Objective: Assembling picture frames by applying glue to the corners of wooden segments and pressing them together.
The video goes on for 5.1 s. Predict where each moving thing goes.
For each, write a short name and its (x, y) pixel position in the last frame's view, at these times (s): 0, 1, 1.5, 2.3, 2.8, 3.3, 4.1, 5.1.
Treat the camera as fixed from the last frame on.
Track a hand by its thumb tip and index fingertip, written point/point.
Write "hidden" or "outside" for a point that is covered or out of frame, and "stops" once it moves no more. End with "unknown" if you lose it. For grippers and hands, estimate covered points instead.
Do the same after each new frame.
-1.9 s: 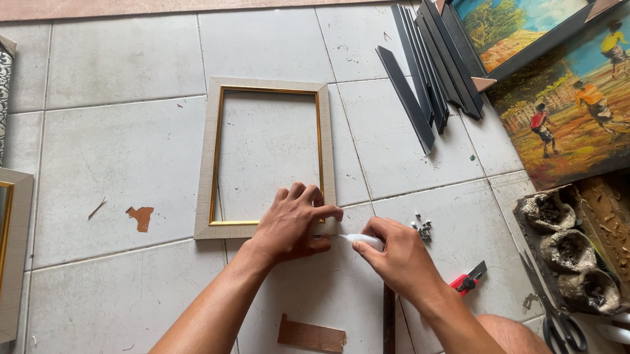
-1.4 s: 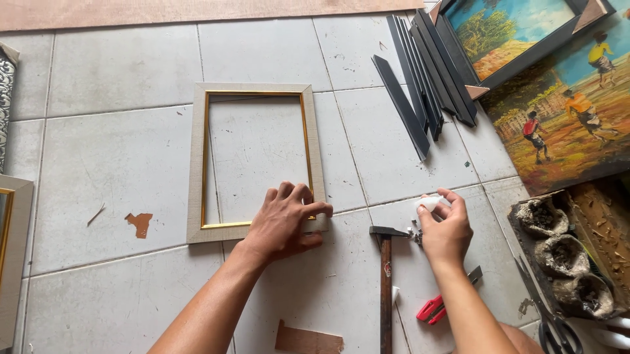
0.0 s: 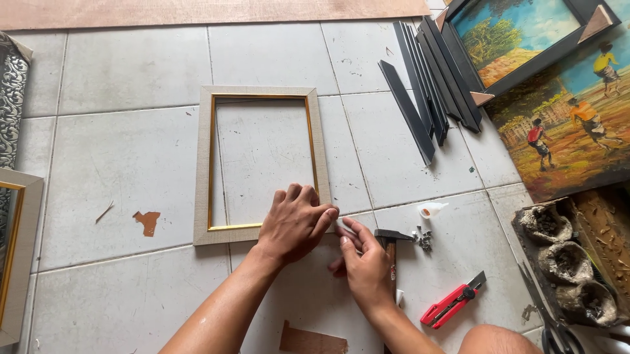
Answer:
beige picture frame with gold trim and black back: (262, 163) (265, 185) (259, 192) (278, 225) (276, 230) (320, 160) (405, 185) (388, 223)
left hand: (334, 214)/(331, 218) (333, 263)/(331, 259) (283, 255)/(290, 231) (244, 306)/(274, 289) (260, 301)/(258, 292) (275, 296)/(242, 263) (295, 309)/(302, 292) (301, 289)/(295, 273)
right hand: (343, 238)/(343, 219) (373, 240)/(367, 226) (391, 238)/(368, 247) (355, 269)/(334, 270) (347, 279)/(332, 278) (339, 293)/(338, 271) (335, 312)/(344, 305) (363, 299)/(344, 281)

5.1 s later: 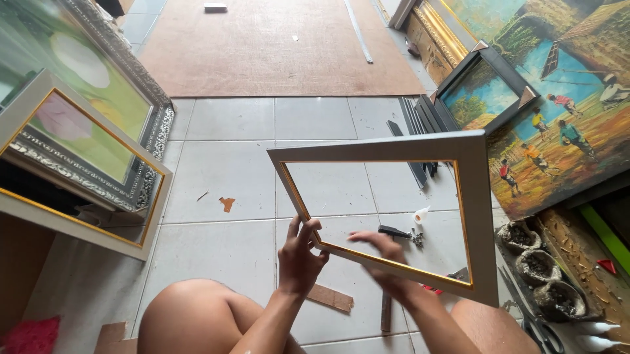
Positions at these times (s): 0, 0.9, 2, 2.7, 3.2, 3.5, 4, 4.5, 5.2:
beige picture frame with gold trim and black back: (384, 211) (410, 271) (423, 267) (424, 268) (424, 268) (424, 268) (422, 268) (422, 267) (408, 251)
small white glue bottle: (419, 216) (387, 230) (361, 241) (362, 241) (361, 240) (361, 240) (361, 239) (360, 238) (411, 232)
left hand: (322, 252)/(319, 231) (327, 253)/(338, 234) (332, 251)/(338, 233) (332, 250)/(338, 234) (333, 250)/(338, 234) (332, 250)/(338, 234) (333, 251)/(338, 234) (333, 251)/(338, 234) (328, 251)/(333, 231)
right hand: (364, 258)/(351, 239) (384, 232)/(376, 236) (351, 250)/(362, 258) (350, 250)/(361, 257) (349, 250)/(363, 258) (348, 250)/(366, 259) (348, 249)/(372, 258) (347, 248)/(371, 258) (414, 218)/(414, 222)

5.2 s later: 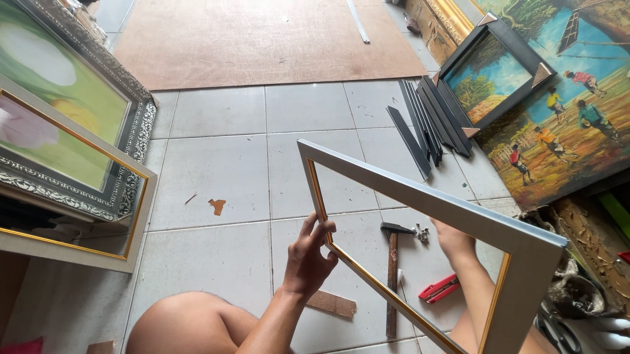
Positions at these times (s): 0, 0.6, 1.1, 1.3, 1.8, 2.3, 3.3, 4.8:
beige picture frame with gold trim and black back: (413, 251) (403, 238) (406, 237) (405, 237) (402, 231) (390, 225) (379, 209) (297, 168)
small white glue bottle: (416, 230) (447, 222) stops
left hand: (327, 254)/(332, 233) (326, 255)/(327, 232) (326, 255)/(329, 230) (327, 255)/(330, 229) (328, 256)/(330, 232) (327, 253)/(328, 228) (326, 251)/(323, 225) (315, 216)/(316, 214)
right hand: (418, 213)/(418, 216) (463, 221)/(473, 223) (357, 225)/(348, 237) (360, 228)/(349, 229) (358, 231)/(358, 231) (362, 220)/(358, 223) (362, 216)/(344, 223) (341, 248)/(342, 235)

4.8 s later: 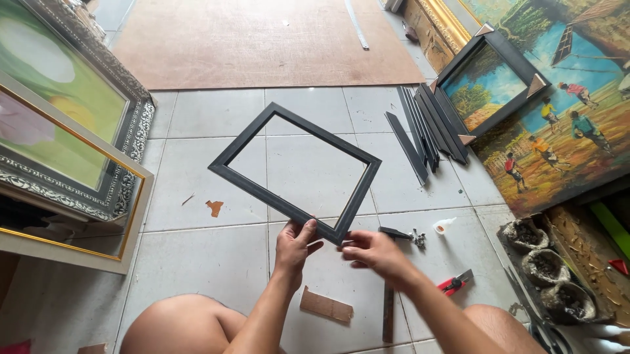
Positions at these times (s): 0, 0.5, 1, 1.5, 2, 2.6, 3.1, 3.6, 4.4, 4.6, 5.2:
small white glue bottle: (443, 226) (443, 226) (422, 220) (360, 246) (360, 249) (359, 248) (359, 250) (359, 250) (360, 251) (360, 252) (392, 231)
right hand: (340, 251)/(340, 239) (445, 238)/(464, 229) (416, 216)/(412, 220) (350, 252)/(356, 258) (349, 253)/(357, 261) (349, 252)/(359, 263) (348, 251)/(363, 266) (348, 251)/(362, 265) (349, 254)/(362, 267) (349, 255)/(363, 266) (381, 228)/(378, 237)

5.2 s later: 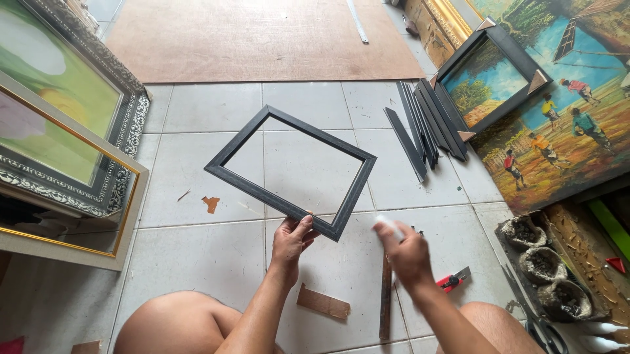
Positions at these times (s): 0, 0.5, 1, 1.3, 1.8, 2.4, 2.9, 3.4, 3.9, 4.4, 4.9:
beige picture frame with gold trim and black back: (292, 171) (301, 172) (306, 169) (315, 174) (333, 183) (356, 155) (338, 183) (350, 196) (309, 175) (301, 174) (286, 166)
small white glue bottle: (389, 228) (442, 231) stops
left hand: (309, 217)/(312, 214) (315, 217)/(316, 214) (316, 219)/(320, 216) (327, 224)/(327, 225) (301, 223)/(308, 227) (325, 225)/(336, 208) (295, 217)/(304, 222) (272, 205)/(297, 209) (311, 212)/(313, 211) (318, 215)/(321, 211) (303, 211)/(305, 207)
right hand: (378, 226)/(374, 234) (435, 231)/(442, 228) (373, 223)/(373, 221) (350, 229)/(351, 237) (416, 205)/(398, 208) (371, 223)/(365, 214) (358, 227)/(356, 223) (421, 208)/(419, 209) (361, 223)/(353, 214) (372, 221)/(367, 225) (437, 231)/(450, 226)

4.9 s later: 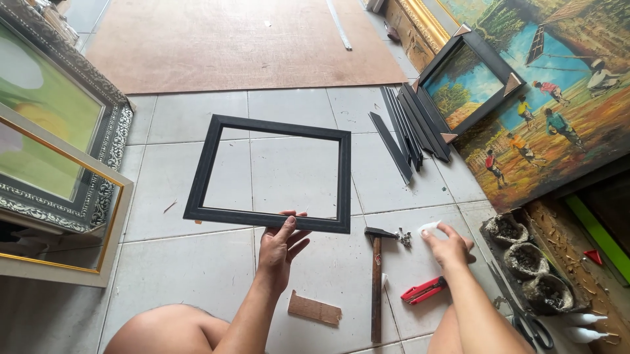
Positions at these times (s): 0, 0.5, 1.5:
small white glue bottle: (428, 229) (368, 233) (361, 236)
right hand: (425, 232)/(437, 226) (360, 240)/(360, 239) (354, 238)/(356, 232)

